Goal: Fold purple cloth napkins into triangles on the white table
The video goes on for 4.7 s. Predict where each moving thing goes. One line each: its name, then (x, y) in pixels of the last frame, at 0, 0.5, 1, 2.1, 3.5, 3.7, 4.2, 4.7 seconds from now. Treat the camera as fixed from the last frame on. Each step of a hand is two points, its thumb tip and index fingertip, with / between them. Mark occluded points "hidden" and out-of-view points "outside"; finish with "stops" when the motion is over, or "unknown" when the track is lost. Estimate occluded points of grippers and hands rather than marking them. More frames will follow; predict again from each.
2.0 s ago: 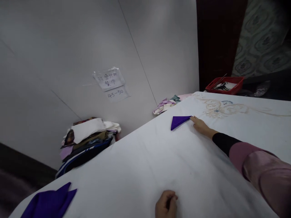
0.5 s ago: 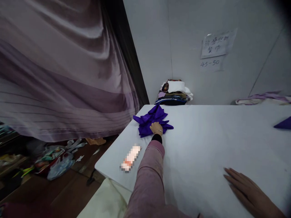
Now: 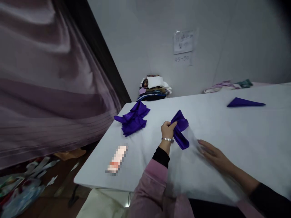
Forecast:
purple cloth napkin: (180, 128) (185, 149) (183, 152) (185, 150) (201, 161) (200, 162) (205, 141) (191, 151)
left hand: (177, 122)/(174, 126) (181, 149)/(178, 147) (180, 155)/(177, 154) (204, 159)/(197, 144) (154, 147)/(153, 148) (148, 140)/(148, 142) (140, 108)/(139, 109) (179, 149)/(178, 144)
right hand: (202, 152)/(198, 141) (199, 149)/(196, 138) (190, 156)/(193, 139) (196, 157)/(190, 154) unknown

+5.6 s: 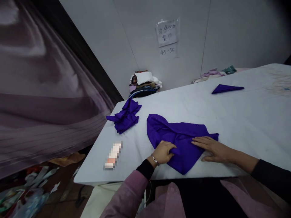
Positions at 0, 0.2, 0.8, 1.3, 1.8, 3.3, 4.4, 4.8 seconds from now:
purple cloth napkin: (180, 140) (178, 139) (170, 134) (172, 87) (187, 129) (181, 131) (179, 128) (174, 130)
left hand: (173, 155)/(177, 149) (156, 157)/(159, 156) (141, 146)/(140, 145) (119, 79)/(119, 77) (141, 155)/(146, 152) (149, 125)/(149, 125) (168, 143)/(164, 135) (170, 139)/(168, 132)
right hand: (203, 159)/(192, 143) (203, 158)/(192, 145) (212, 130)/(208, 130) (252, 39)/(245, 42) (254, 140)/(243, 135) (200, 109)/(199, 109) (180, 148)/(176, 137) (173, 150)/(171, 135)

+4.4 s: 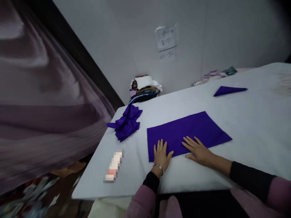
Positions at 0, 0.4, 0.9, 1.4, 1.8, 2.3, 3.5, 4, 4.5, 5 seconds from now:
purple cloth napkin: (183, 133) (177, 135) (176, 136) (177, 135) (177, 136) (177, 135) (177, 135) (176, 136) (178, 137) (179, 136)
left hand: (172, 151)/(167, 142) (173, 146)/(171, 138) (172, 145)/(169, 137) (161, 146)/(157, 139) (148, 149)/(145, 143) (172, 146)/(169, 138) (165, 132)/(162, 126) (168, 132)/(162, 126) (150, 129)/(144, 127) (151, 130)/(148, 128)
right hand: (184, 156)/(180, 143) (178, 158)/(175, 142) (213, 143)/(211, 130) unknown

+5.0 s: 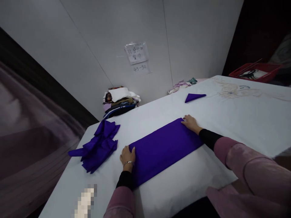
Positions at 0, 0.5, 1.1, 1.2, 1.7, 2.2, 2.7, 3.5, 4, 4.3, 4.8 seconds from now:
purple cloth napkin: (164, 148) (161, 149) (161, 150) (161, 150) (163, 148) (164, 148) (168, 145) (169, 145) (166, 146) (165, 147) (160, 148)
left hand: (133, 148)/(129, 146) (130, 148)/(128, 146) (126, 146)/(125, 147) (124, 146)/(124, 147) (129, 146)/(128, 146) (128, 162)/(124, 159) (133, 180)/(129, 173) (135, 183)/(133, 175) (153, 162)/(148, 153) (160, 161)/(153, 152) (150, 153)/(145, 147)
right hand: (182, 121)/(183, 120) (181, 123)/(180, 123) (181, 119)/(180, 120) (181, 120)/(180, 120) (180, 120)/(180, 120) (191, 130)/(189, 126) (204, 138)/(203, 134) (205, 138)/(203, 135) (169, 159)/(165, 148) (168, 166)/(163, 150) (185, 141)/(184, 130)

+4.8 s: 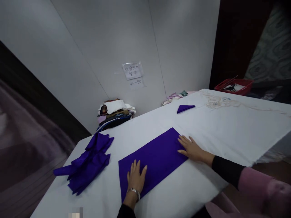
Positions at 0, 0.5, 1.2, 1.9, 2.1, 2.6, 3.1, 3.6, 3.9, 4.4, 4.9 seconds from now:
purple cloth napkin: (155, 160) (155, 161) (155, 164) (158, 159) (159, 159) (160, 158) stops
left hand: (144, 166)/(139, 161) (140, 158)/(133, 153) (124, 164)/(117, 162) (141, 158)/(134, 153) (140, 158)/(134, 153) (141, 157)/(133, 153) (131, 190)/(120, 185) (149, 173)/(143, 165) (149, 171)/(142, 165) (149, 170)/(140, 166) (173, 153)/(164, 147)
right hand: (177, 151)/(177, 139) (144, 159)/(144, 148) (169, 134)/(171, 128) (154, 147)/(156, 138) (140, 173)/(140, 158) (180, 144)/(179, 134) (182, 143)/(181, 135) (146, 168)/(144, 157) (152, 167)/(152, 153) (184, 144)/(183, 135) (185, 144)/(183, 136)

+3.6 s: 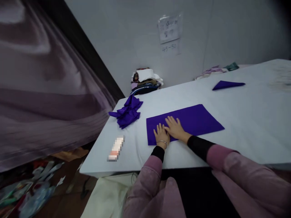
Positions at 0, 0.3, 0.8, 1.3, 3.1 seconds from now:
left hand: (168, 132)/(164, 125) (168, 130)/(163, 125) (168, 129)/(161, 125) (194, 124)/(186, 117) (166, 129)/(159, 124)
right hand: (166, 127)/(166, 119) (171, 128)/(173, 119) (209, 119)/(211, 112) (211, 120)/(211, 113) (207, 122)/(208, 113)

